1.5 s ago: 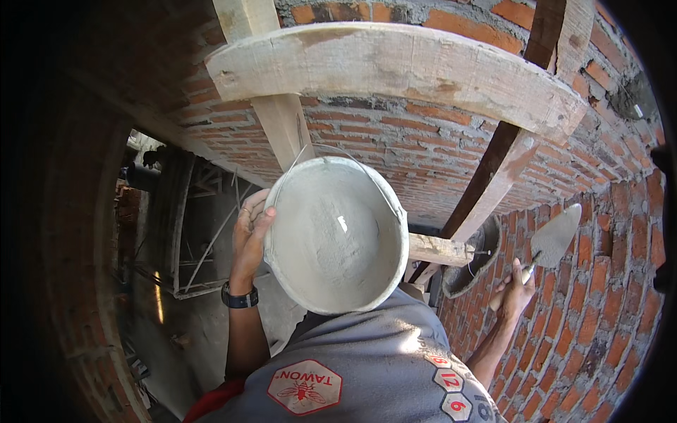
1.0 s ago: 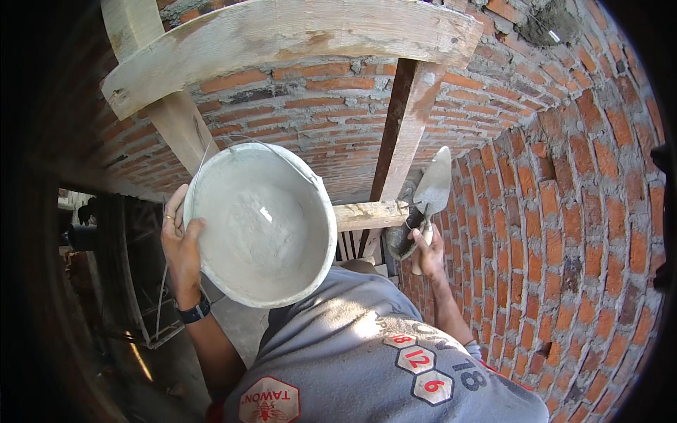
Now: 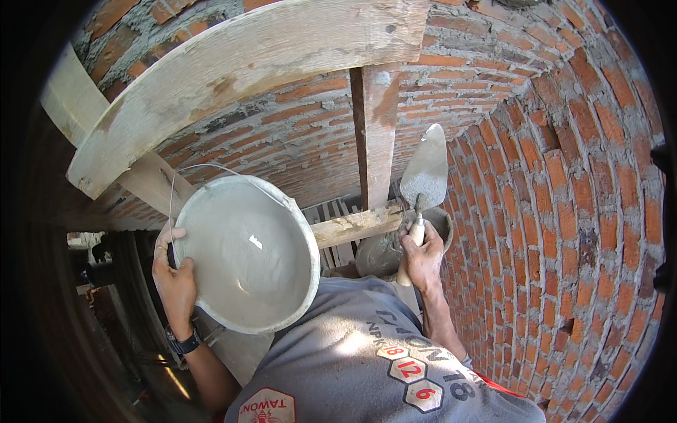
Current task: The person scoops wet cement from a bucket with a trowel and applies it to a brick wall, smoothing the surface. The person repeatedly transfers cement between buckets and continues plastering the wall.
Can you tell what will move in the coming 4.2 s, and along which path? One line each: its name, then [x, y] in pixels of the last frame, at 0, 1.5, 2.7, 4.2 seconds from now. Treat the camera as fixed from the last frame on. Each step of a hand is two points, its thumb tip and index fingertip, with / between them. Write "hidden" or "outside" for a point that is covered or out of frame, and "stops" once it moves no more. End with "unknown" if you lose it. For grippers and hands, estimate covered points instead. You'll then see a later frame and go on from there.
white plastic bucket: [245, 254] [432, 251] [389, 246] [389, 246]
dark cement-coated bucket: [387, 252] hidden [444, 277] [173, 344]
trowel with wooden handle: [422, 185] [545, 300] [591, 374] [97, 255]
left hand: [182, 263]/[179, 235] [514, 306]/[513, 326] [375, 320]/[380, 278] [175, 287]/[184, 261]
right hand: [404, 238]/[406, 230] [515, 298]/[515, 297] [620, 341]/[633, 287] [146, 303]/[142, 281]

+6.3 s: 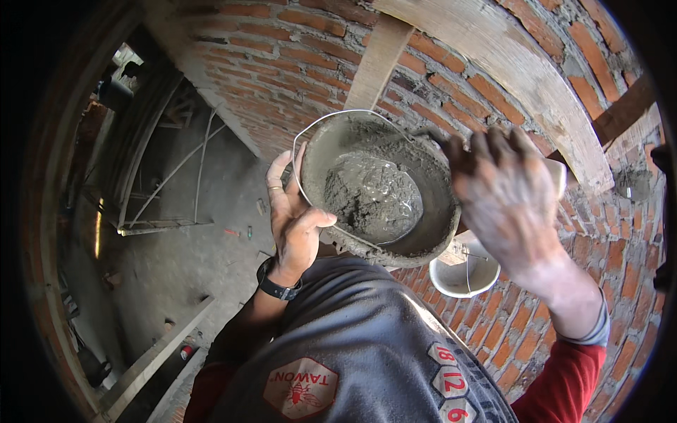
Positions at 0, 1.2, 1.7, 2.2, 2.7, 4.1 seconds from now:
trowel with wooden handle: [434, 142] [430, 148] [419, 156] [431, 157] [400, 202] [421, 202]
left hand: [322, 220]/[284, 151] [321, 193]/[285, 135] [323, 195]/[288, 137] [322, 196]/[285, 148] [325, 197]/[304, 157] [343, 191]/[315, 153]
right hand: [462, 167]/[469, 163] [472, 194]/[473, 181] [465, 189]/[463, 175] [488, 184]/[493, 174] [444, 223]/[442, 213] [465, 221]/[473, 218]

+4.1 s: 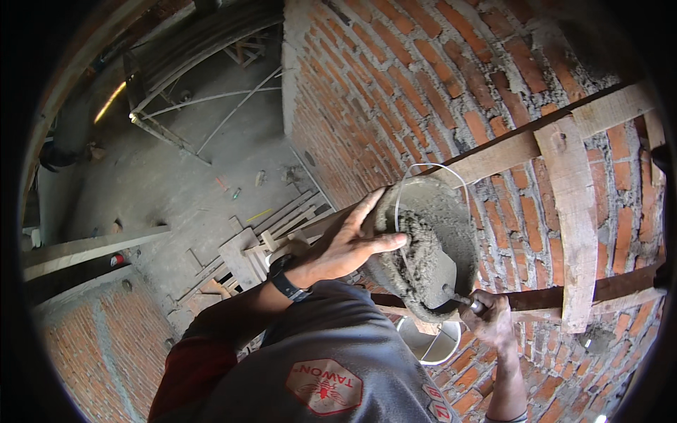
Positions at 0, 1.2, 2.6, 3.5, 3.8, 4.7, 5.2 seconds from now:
trowel with wooden handle: [437, 277] [463, 75] [485, 241] [439, 251] [445, 248] [531, 230] hidden
left hand: [399, 240]/[387, 190] [403, 189]/[415, 179] [409, 175]/[416, 179] [383, 189]/[397, 175] [368, 206]/[383, 190] [364, 205]/[381, 185] [371, 201]/[385, 186]
right hand: [463, 309]/[469, 310] [523, 148]/[541, 151] [521, 293]/[525, 278] [465, 282]/[470, 268] [472, 285]/[474, 274] [538, 293]/[547, 301] unknown

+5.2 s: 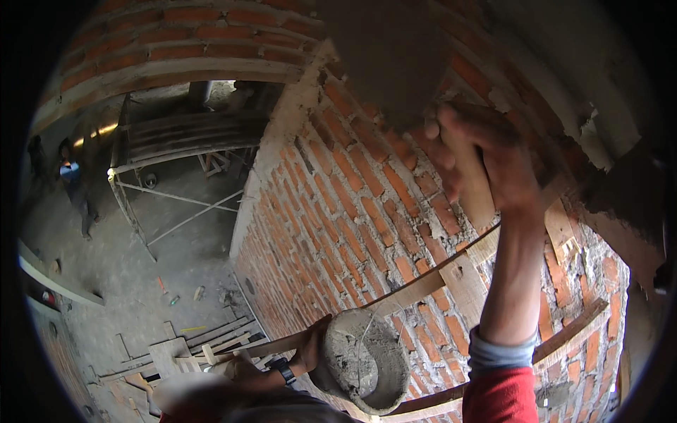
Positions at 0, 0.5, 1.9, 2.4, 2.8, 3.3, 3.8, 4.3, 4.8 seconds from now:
trowel with wooden handle: [394, 72] hidden [362, 378] [401, 384] [445, 276] [410, 78] [425, 102] [453, 100] [417, 81]
left hand: [319, 327]/[329, 317] [326, 331]/[335, 323] [325, 346]/[322, 325] [324, 343]/[325, 324] [322, 336]/[329, 320] stops
right hand: [450, 120]/[432, 139] [517, 270]/[520, 268] [393, 402]/[394, 397] [427, 409]/[432, 409] [485, 320]/[489, 325] [455, 116]/[441, 127] [450, 115]/[455, 122] [475, 109]/[480, 118] [434, 94]/[439, 104]

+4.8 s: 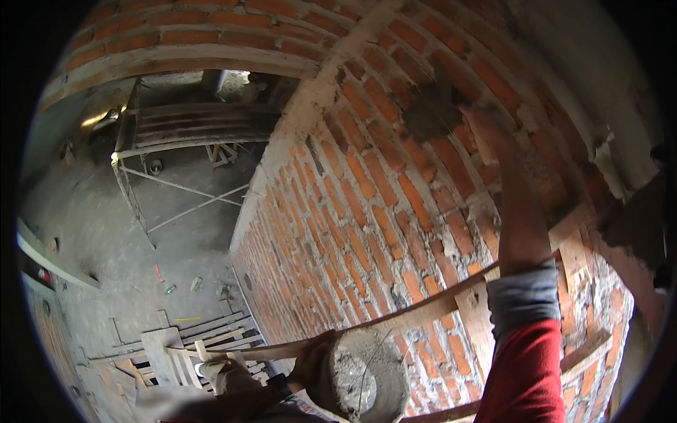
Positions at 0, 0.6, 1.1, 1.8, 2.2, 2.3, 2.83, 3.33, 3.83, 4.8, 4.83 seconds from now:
dark cement-coated bucket: [365, 375] [362, 376] [363, 377] [362, 378] [362, 379] [361, 378] [358, 378] [351, 380] [355, 379] [360, 384] [360, 384]
trowel with wooden handle: [445, 90] [476, 106] [461, 111] [484, 109] [489, 126] [523, 153] [414, 393] [383, 402] [372, 401] [328, 226] [332, 217]
left hand: [323, 345]/[332, 336] [322, 344]/[333, 337] [324, 343]/[334, 336] [321, 342]/[333, 335] [320, 341]/[332, 333] [320, 342]/[332, 333] [321, 352]/[327, 334] [316, 356]/[318, 337] [317, 356]/[317, 337] [323, 347]/[334, 338] [323, 345]/[336, 339]
right hand: [462, 105]/[466, 117] [499, 124]/[503, 133] [477, 136]/[479, 145] [503, 140]/[514, 147] [499, 155]/[504, 161] [526, 168]/[529, 168] [458, 409]/[467, 403] [410, 419]/[417, 414] outside [451, 309]/[456, 303] [447, 301]/[449, 297]

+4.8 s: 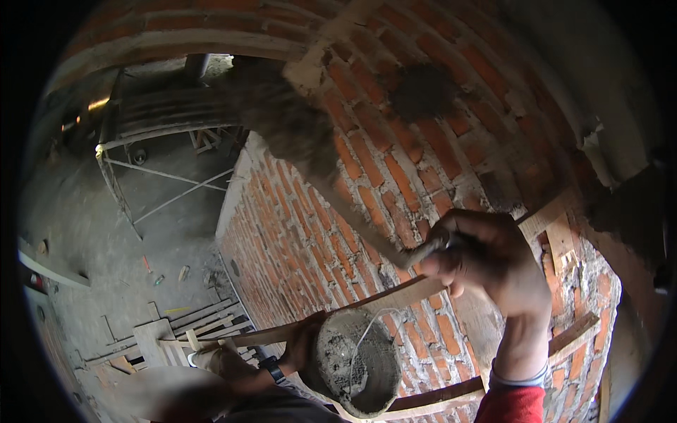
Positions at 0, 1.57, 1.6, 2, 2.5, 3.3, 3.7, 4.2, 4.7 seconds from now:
dark cement-coated bucket: [352, 362] [336, 357] [338, 355] [360, 372] [375, 374] [348, 358] [355, 358] stops
trowel with wooden handle: [323, 188] [364, 363] [367, 364] [373, 379] [363, 404] [390, 387] [447, 304] [265, 64] [490, 105]
left hand: [314, 323]/[326, 317] [307, 341]/[298, 309] [308, 340]/[295, 305] [330, 347]/[340, 325] [351, 357]/[359, 331] [296, 312]/[311, 311] [322, 317]/[337, 311] [330, 322]/[337, 308] [331, 324]/[339, 311]
right hand: [439, 271]/[441, 268] [395, 382]/[393, 371] [399, 385]/[396, 373] [400, 402]/[401, 392] outside [406, 422]/[412, 422] [473, 343]/[482, 346] [324, 100]/[334, 119] [507, 132]/[507, 139]

